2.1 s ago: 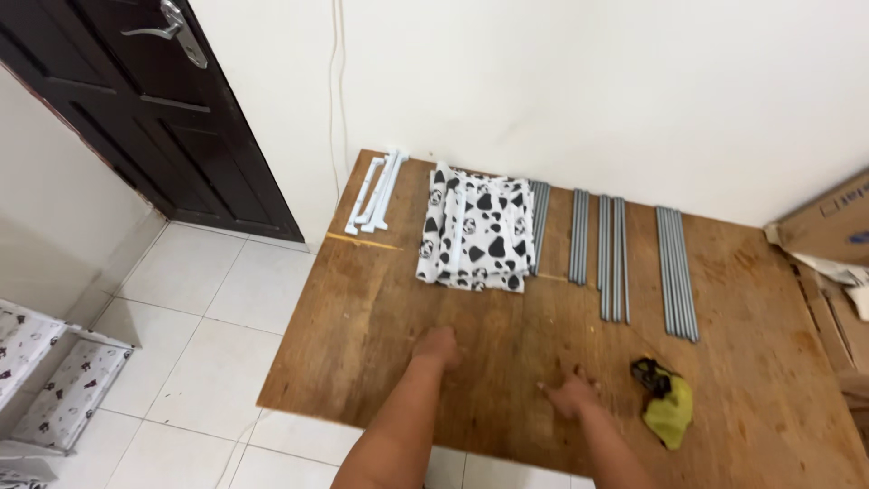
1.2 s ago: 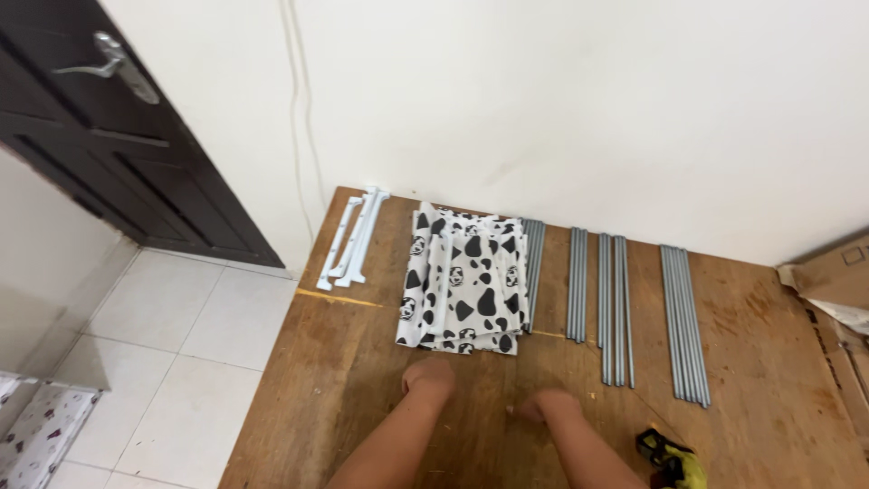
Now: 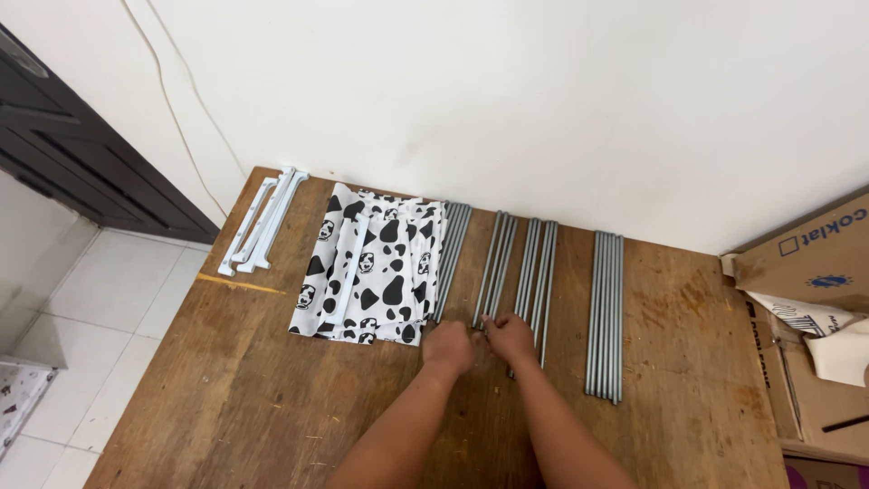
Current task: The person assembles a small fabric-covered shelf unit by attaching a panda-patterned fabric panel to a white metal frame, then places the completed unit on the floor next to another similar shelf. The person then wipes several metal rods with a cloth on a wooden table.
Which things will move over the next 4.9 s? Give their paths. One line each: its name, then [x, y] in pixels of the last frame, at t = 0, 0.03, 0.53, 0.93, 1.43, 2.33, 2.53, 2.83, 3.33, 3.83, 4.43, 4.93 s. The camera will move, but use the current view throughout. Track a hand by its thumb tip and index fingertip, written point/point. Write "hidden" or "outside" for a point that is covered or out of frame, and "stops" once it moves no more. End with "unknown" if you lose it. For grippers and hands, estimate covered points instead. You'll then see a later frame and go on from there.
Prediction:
yellow and black cloth: [546, 458] [546, 458] [546, 458] [552, 440] [499, 338] [546, 339] [530, 348] [536, 355] [550, 327] [614, 311] [562, 311] [570, 309]
gray metal rod: [501, 270] [502, 271] [492, 287] [491, 294] [530, 299] [563, 329] [566, 339] [564, 350] [564, 327] [576, 333] [572, 306] [554, 333]
left hand: [477, 336]/[462, 338] [481, 332]/[464, 337] [478, 338]/[480, 340] [465, 334]/[466, 349] [487, 339]/[490, 343] [519, 353]/[515, 369] [502, 359]/[498, 373] [512, 357]/[498, 380] [520, 341]/[517, 343] [537, 342]/[512, 365] [534, 327]/[523, 362] [517, 347]/[500, 383]
right hand: [483, 319]/[493, 333] [484, 319]/[493, 332] [513, 416]/[535, 404] [534, 453]/[560, 437] [519, 324]/[514, 324] [595, 313]/[561, 318] [545, 331]/[526, 338] [579, 325]/[563, 333] [558, 308]/[534, 307] [657, 297]/[616, 294] [579, 292]/[558, 302] [586, 286]/[564, 304]

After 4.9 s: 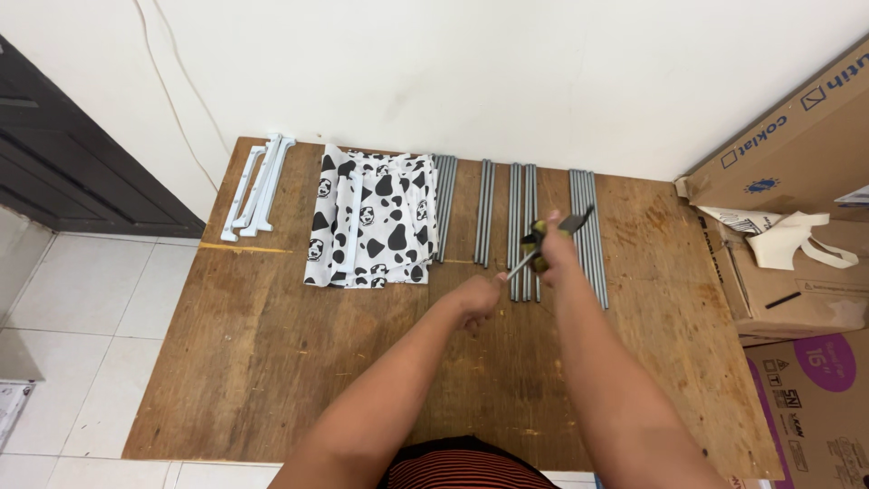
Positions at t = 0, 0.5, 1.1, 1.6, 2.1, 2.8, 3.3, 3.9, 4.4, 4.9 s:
yellow and black cloth: [546, 234] [541, 234] [506, 278] [495, 288] [486, 295] [500, 293] [531, 266] [541, 256] [484, 303] [495, 355]
gray metal rod: [535, 254] [535, 250] [513, 277] [497, 293] [473, 260] [443, 224] [529, 262] [513, 277] [508, 286] [476, 260]
left hand: [504, 273]/[493, 307] [505, 280]/[498, 312] [466, 254]/[482, 274] [478, 248]/[486, 247] [472, 251]/[484, 261] [449, 224]/[458, 228] [502, 282]/[507, 280] [492, 284]/[473, 320] [478, 297]/[461, 326] [456, 292]/[452, 301]
right hand: [557, 213]/[539, 235] [552, 214]/[534, 232] [508, 246]/[490, 271] [493, 264]/[488, 291] [472, 279]/[470, 291] [510, 264]/[487, 289] [570, 227]/[545, 238] [595, 222]/[570, 225] [504, 276]/[488, 299] [486, 315]/[493, 315]

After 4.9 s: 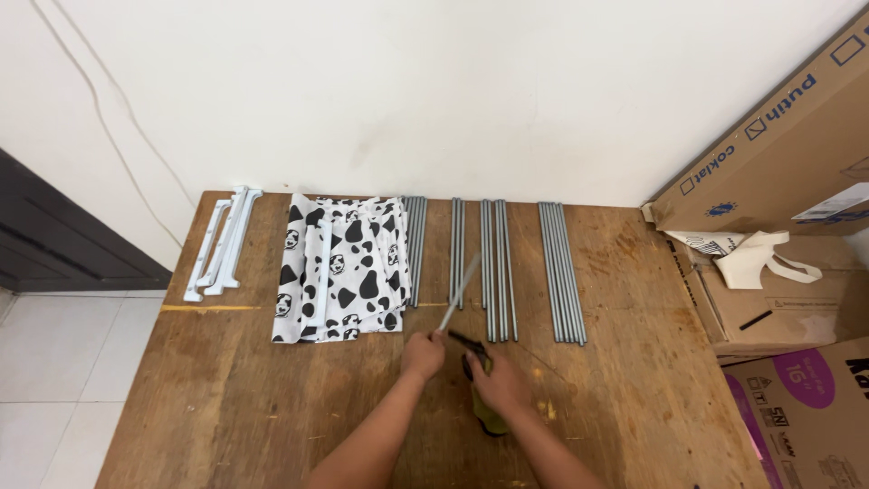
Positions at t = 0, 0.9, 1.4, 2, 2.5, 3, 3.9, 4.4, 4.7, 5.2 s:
yellow and black cloth: [483, 397] [478, 359] [478, 359] [495, 368] [514, 342] [509, 297] [483, 297] [494, 284] [491, 286] [490, 273]
gray metal rod: [459, 295] [430, 262] [436, 283] stops
gray metal rod: [462, 249] [462, 249] [468, 249] [447, 271] [466, 269] [521, 284] [509, 277] [509, 271] [506, 266] [505, 259]
left hand: [440, 332]/[437, 340] [442, 320]/[428, 316] [442, 308]/[426, 314] [448, 316]/[443, 318] [450, 312]/[447, 322] [496, 311]/[494, 337] [482, 308]/[475, 330] [484, 306]/[477, 326] [480, 304]/[472, 335] [488, 294]/[481, 330]
right hand: [471, 357]/[479, 354] [459, 302]/[471, 301] [461, 301]/[468, 306] [496, 368]/[503, 337] [539, 319]/[536, 319] [568, 273]/[517, 275] [492, 278]/[489, 276] [526, 261]/[505, 263] [510, 255]/[496, 259] [498, 250]/[489, 256]

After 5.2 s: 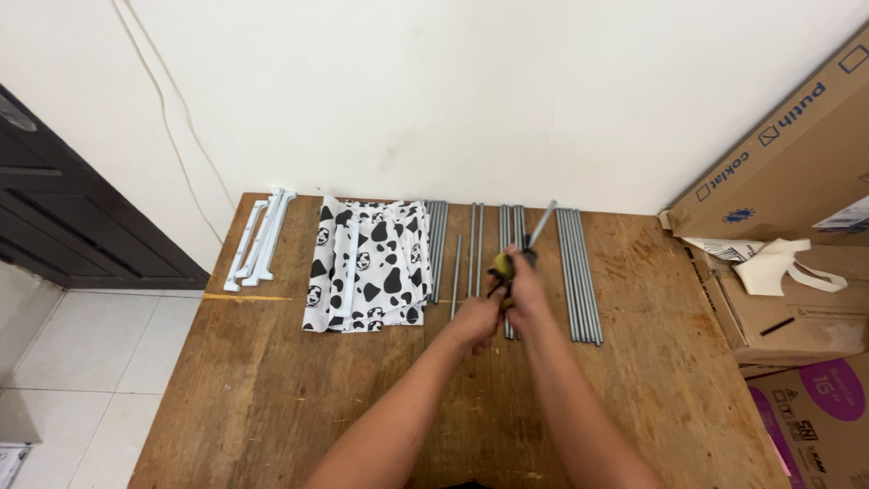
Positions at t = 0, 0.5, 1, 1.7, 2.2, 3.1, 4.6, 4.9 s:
yellow and black cloth: [505, 270] [536, 289] [480, 322] [476, 330] [485, 321] [514, 284] [474, 335] [478, 343]
gray metal rod: [520, 255] [551, 287] [484, 311] [467, 281] [458, 234] [529, 281] [486, 343] [490, 347]
left hand: [503, 289]/[496, 322] [513, 329]/[489, 347] [470, 275]/[488, 278] [465, 287]/[474, 288] [451, 263]/[454, 256] [493, 314]/[508, 297] [462, 274]/[477, 282] [457, 269]/[466, 277]
right hand: [513, 248]/[504, 254] [555, 264]/[544, 269] [478, 285]/[470, 311] [473, 301]/[465, 318] [496, 299]/[479, 291] [528, 258]/[515, 271] [466, 291]/[458, 312] [468, 299]/[462, 322]

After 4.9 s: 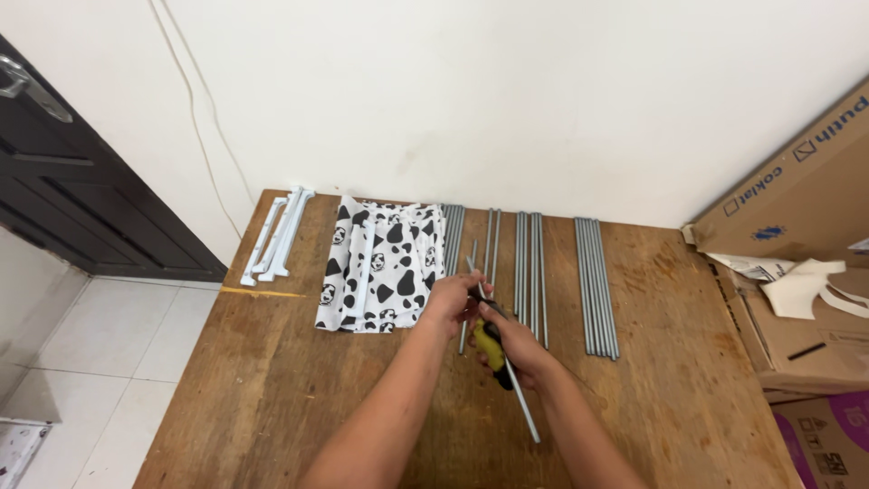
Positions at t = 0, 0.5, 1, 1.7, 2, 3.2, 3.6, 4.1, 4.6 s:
yellow and black cloth: [492, 348] [493, 335] [489, 369] [516, 311] [569, 288] [497, 373] stops
gray metal rod: [467, 293] [467, 293] [467, 293] [467, 293] [467, 293] [467, 293] [467, 293] [473, 271] [503, 293]
gray metal rod: [504, 352] [507, 328] [454, 276] [515, 301] [538, 307] [457, 302] [455, 297] [458, 293] [489, 301]
left hand: [472, 272]/[482, 280] [492, 299]/[501, 309] [448, 256]/[458, 256] [504, 320]/[508, 319] [500, 331]/[500, 357] [454, 348]/[439, 345] [451, 346]/[443, 341] [460, 342]/[450, 340] [474, 358]/[468, 354]
right hand: [484, 303]/[476, 326] [496, 299]/[483, 326] [488, 334]/[467, 352] [529, 279]/[516, 291] [590, 256]/[576, 266] [500, 377]/[510, 359] [494, 379]/[504, 358] [492, 375]/[502, 357] [488, 388]/[500, 365]

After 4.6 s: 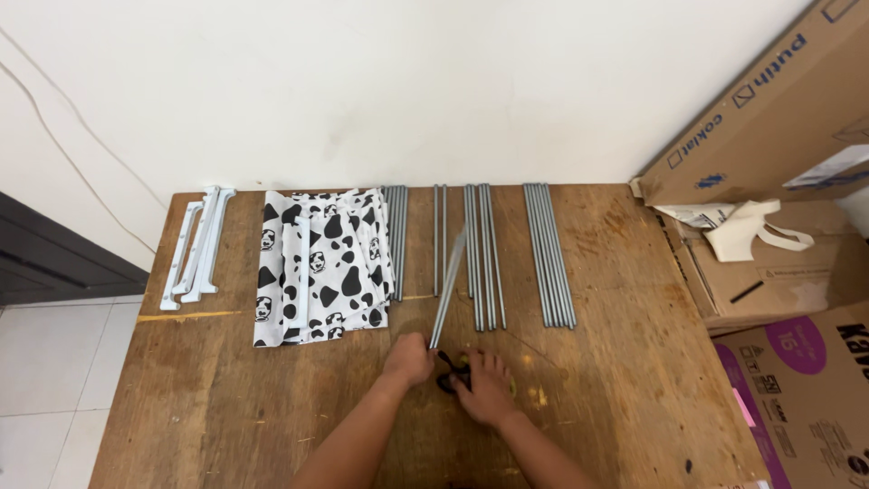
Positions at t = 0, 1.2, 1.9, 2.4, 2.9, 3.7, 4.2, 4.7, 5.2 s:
yellow and black cloth: [454, 376] [454, 376] [494, 328] [504, 302] [475, 283] [450, 271] [514, 228] [464, 259] [434, 324]
gray metal rod: [451, 288] [510, 358] stops
gray metal rod: [445, 288] [501, 354] stops
gray metal rod: [436, 240] [436, 240] [436, 240] [422, 230] [460, 240] [482, 248] [502, 257] [491, 229] [444, 281]
left hand: [435, 351]/[429, 347] [460, 340]/[445, 342] [442, 281]/[432, 284] [432, 280]/[415, 260] [452, 282]/[449, 270] [459, 304]/[455, 304] [466, 302]/[463, 316] [479, 276]/[480, 300] [420, 242]/[444, 238]
right hand: [453, 380]/[463, 353] [487, 370]/[506, 371] [496, 342]/[501, 328] [519, 305]/[520, 293] [517, 274]/[478, 274] [473, 238]/[463, 252] [538, 188]/[526, 203] [486, 219]/[468, 234] [444, 257]/[420, 279]

